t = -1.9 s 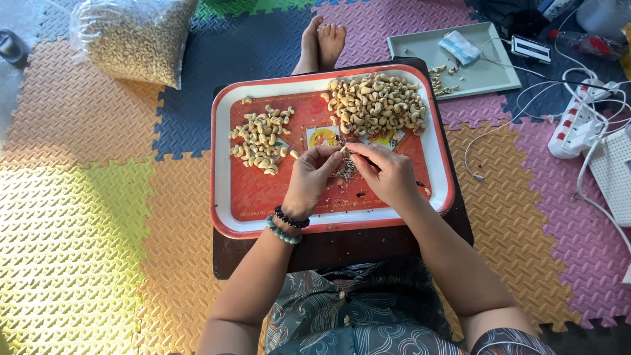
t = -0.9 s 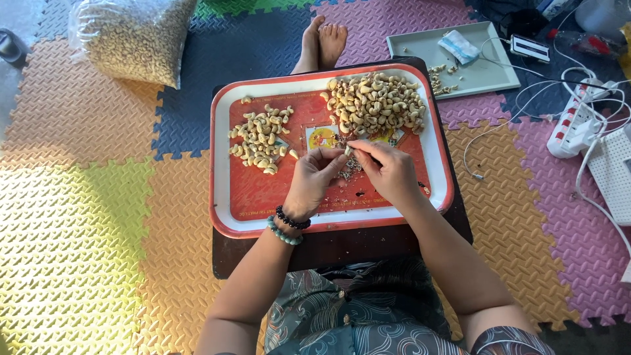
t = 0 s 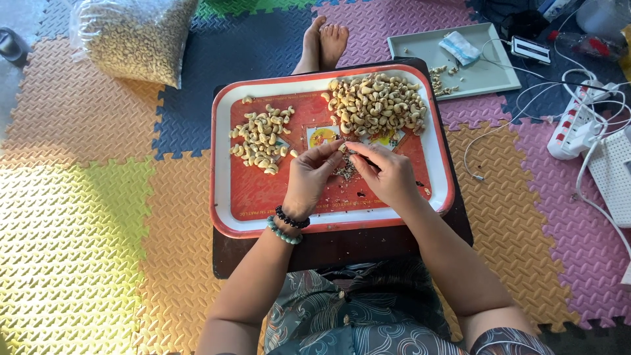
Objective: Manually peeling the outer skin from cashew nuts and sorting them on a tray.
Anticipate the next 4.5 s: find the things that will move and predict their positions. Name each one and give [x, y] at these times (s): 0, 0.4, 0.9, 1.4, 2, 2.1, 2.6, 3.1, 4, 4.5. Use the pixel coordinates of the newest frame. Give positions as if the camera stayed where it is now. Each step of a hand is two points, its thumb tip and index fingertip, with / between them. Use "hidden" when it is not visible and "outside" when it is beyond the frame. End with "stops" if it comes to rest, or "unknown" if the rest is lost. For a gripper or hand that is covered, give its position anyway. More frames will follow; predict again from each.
small metal peeling knife: [371, 162] [371, 161] [371, 162] [373, 161] [376, 161] [376, 161] [371, 162] [373, 160] [388, 151] [379, 163]
left hand: [340, 155]/[339, 143] [341, 154]/[340, 146] [342, 155]/[341, 147] [343, 153]/[343, 146] [337, 149]/[340, 140] [336, 149]/[340, 140] [343, 154]/[343, 145] [339, 150]/[342, 142] [325, 141]/[324, 136] [330, 153]/[332, 143]
right hand: [352, 156]/[348, 144] [352, 155]/[346, 146] [354, 154]/[349, 145] [356, 154]/[350, 142] [356, 149]/[351, 136] [356, 149]/[351, 136] [352, 155]/[347, 143] [355, 153]/[352, 137] [371, 137]/[368, 120] [359, 164]/[348, 134]

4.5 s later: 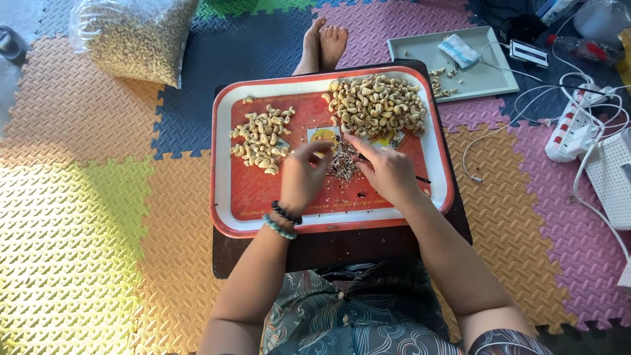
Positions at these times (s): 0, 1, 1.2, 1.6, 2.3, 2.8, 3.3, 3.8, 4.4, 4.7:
small metal peeling knife: [380, 164] [371, 157] [374, 161] [369, 161] [370, 162] [371, 160] [443, 153] [444, 149] [383, 154] [402, 156]
cashew nut: hidden [346, 156] [338, 147] [339, 144] [340, 145] [342, 145] hidden hidden hidden hidden
cashew nut: hidden hidden hidden hidden hidden hidden hidden [417, 124] [356, 146] [342, 149]
left hand: [331, 153]/[333, 143] [343, 157]/[343, 158] [338, 150]/[340, 150] [339, 149]/[342, 149] [342, 150]/[342, 152] [343, 152]/[345, 154] [294, 131]/[289, 125] [329, 150]/[329, 144] [352, 160]/[354, 143] [343, 155]/[346, 144]
right hand: [360, 165]/[349, 134] [354, 158]/[355, 127] [358, 152]/[349, 137] [351, 153]/[344, 140] [351, 152]/[345, 143] [353, 154]/[349, 146] [410, 130]/[419, 101] [416, 128]/[423, 97] [357, 152]/[364, 113] [382, 133]/[397, 95]

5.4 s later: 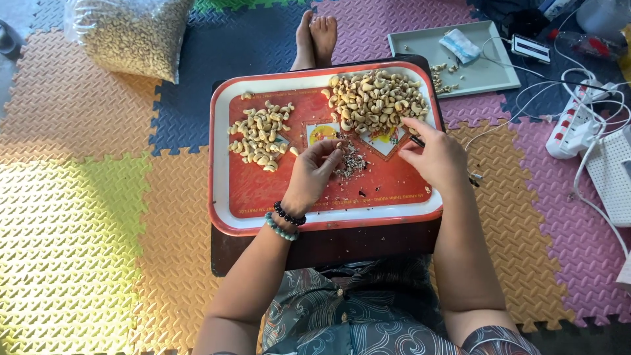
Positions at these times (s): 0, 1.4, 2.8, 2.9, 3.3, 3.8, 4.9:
small metal peeling knife: [441, 159] [368, 158] stops
right hand: [404, 154]/[402, 123] [348, 150]/[343, 135] [349, 153]/[344, 136] [348, 152]/[343, 136] [344, 151]/[341, 140] [347, 152]/[342, 138] [352, 147]/[345, 139]

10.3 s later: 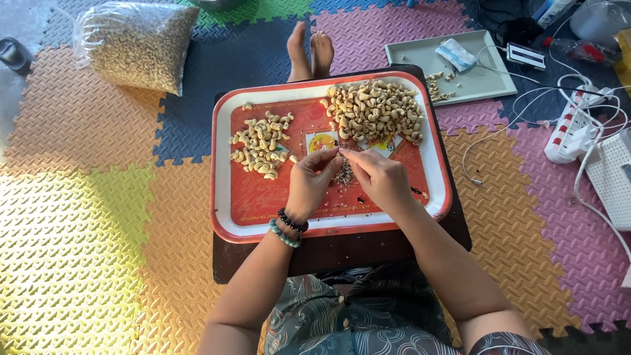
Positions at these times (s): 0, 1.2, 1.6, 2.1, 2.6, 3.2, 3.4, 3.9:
right hand: [352, 159]/[342, 153] [349, 157]/[342, 147] [351, 156]/[345, 142] [350, 155]/[344, 147] [356, 151]/[350, 137] [352, 156]/[344, 147] stops

